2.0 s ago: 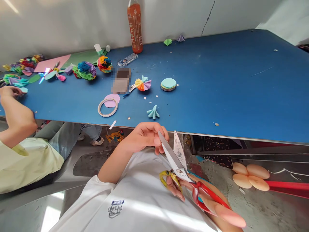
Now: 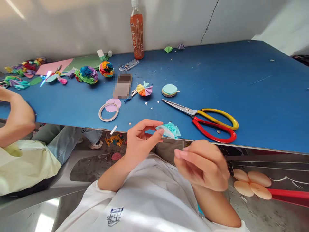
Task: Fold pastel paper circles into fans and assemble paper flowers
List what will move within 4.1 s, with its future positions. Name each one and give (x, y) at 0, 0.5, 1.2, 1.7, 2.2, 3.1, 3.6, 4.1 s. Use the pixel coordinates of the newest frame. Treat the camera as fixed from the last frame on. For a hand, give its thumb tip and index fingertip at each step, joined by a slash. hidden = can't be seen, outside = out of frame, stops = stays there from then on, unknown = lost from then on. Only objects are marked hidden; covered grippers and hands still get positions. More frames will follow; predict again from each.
mint folded paper fan: (169, 130) (170, 125) (166, 127) (166, 128) (166, 128) (165, 129) (164, 128) (163, 125)
left hand: (165, 129)/(163, 124) (164, 134)/(165, 125) (160, 138)/(170, 130) (160, 139)/(172, 133) (160, 139)/(171, 133) (159, 140)/(170, 134) (159, 139)/(170, 134) (160, 138)/(165, 134)
right hand: (173, 144)/(174, 148) (171, 133)/(169, 131) (173, 134)/(168, 135) (173, 133)/(167, 136) (173, 134)/(168, 137) (173, 135)/(166, 137) (172, 134)/(166, 136) (170, 134)/(166, 134)

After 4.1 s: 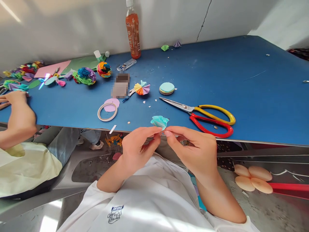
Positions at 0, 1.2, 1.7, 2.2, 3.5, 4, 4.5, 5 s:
mint folded paper fan: (160, 122) (161, 123) (163, 126) (156, 119) (146, 119) (146, 123) (161, 109) (164, 108)
white strip of tape backing: hidden (162, 125) (166, 132) (196, 104) hidden (165, 111) hidden hidden
left hand: (157, 136)/(162, 131) (160, 136)/(164, 133) (162, 137)/(159, 132) (151, 120)/(146, 118) (140, 116)/(142, 114) (140, 117)/(142, 116) (140, 102)/(143, 104) (144, 90)/(141, 84)
right hand: (167, 131)/(163, 131) (169, 132)/(164, 132) (173, 133)/(168, 136) (200, 111)/(198, 115) (150, 122)/(144, 114) (152, 124)/(145, 120) (162, 111)/(161, 104) (164, 111)/(164, 102)

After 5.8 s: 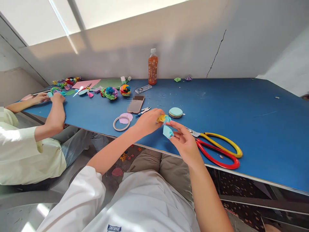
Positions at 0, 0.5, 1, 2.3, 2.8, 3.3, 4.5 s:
pastel multicolored paper flower: (164, 119) (158, 126) stops
left hand: (160, 121)/(164, 116) (158, 130)/(157, 124) (157, 127)/(155, 119) (158, 132)/(155, 129) (159, 132)/(154, 129) (158, 132)/(153, 129) (155, 130)/(153, 130)
right hand: (168, 134)/(167, 122) (167, 134)/(165, 126) (166, 136)/(163, 128) (169, 134)/(169, 125) (169, 136)/(167, 127) stops

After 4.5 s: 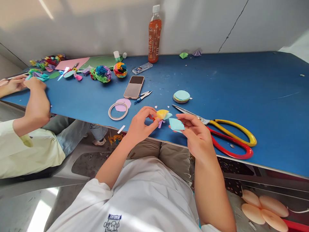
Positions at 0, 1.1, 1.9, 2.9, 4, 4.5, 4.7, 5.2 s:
mint folded paper fan: (176, 124) (170, 126) (164, 123) (164, 123) (168, 128) (171, 126) stops
pastel multicolored paper flower: (163, 117) (163, 122) (161, 122) (162, 122) (165, 129) (167, 128) stops
left hand: (159, 119)/(157, 119) (163, 127)/(167, 119) (160, 128)/(167, 119) (162, 130)/(168, 114) (165, 130)/(165, 125) (166, 130)/(165, 120) (165, 130)/(164, 117) (166, 135)/(167, 116)
right hand: (176, 125)/(175, 116) (172, 126)/(169, 119) (164, 126)/(160, 120) (167, 128)/(159, 116) (165, 131)/(163, 126) (163, 132)/(167, 118) (170, 128)/(174, 115) (180, 123)/(181, 114)

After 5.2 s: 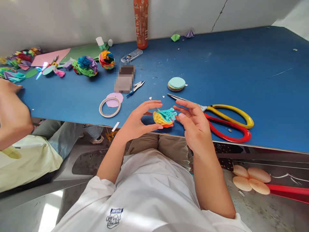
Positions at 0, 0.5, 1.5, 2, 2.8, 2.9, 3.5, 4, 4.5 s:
mint folded paper fan: (168, 115) (167, 114) (165, 113) (170, 114) (178, 112) (176, 113) (177, 112) (177, 114) (176, 116)
right hand: (178, 113)/(178, 102) (169, 124)/(169, 120) (168, 116)/(161, 117) (168, 121)/(169, 104) (177, 118)/(175, 103) (175, 120)/(173, 104) (178, 118)/(174, 105) (176, 120)/(174, 106) (174, 124)/(173, 108)

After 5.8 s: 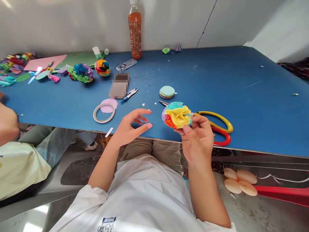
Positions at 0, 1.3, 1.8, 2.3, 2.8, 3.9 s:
mint folded paper fan: (190, 119) hidden (174, 139) (153, 139) (142, 139) hidden
pastel multicolored paper flower: (177, 117) (215, 128) (164, 137) (147, 142) (134, 134) (145, 116)
left hand: (152, 124)/(152, 113) (152, 124)/(152, 116) (166, 151)/(167, 120) (151, 142)/(150, 131) (127, 119)/(132, 120) (141, 111)/(146, 108)
right hand: (183, 123)/(191, 119) (243, 141)/(220, 119) (170, 139)/(175, 123) (176, 137)/(161, 129) (170, 146)/(162, 135) (172, 55)/(175, 45)

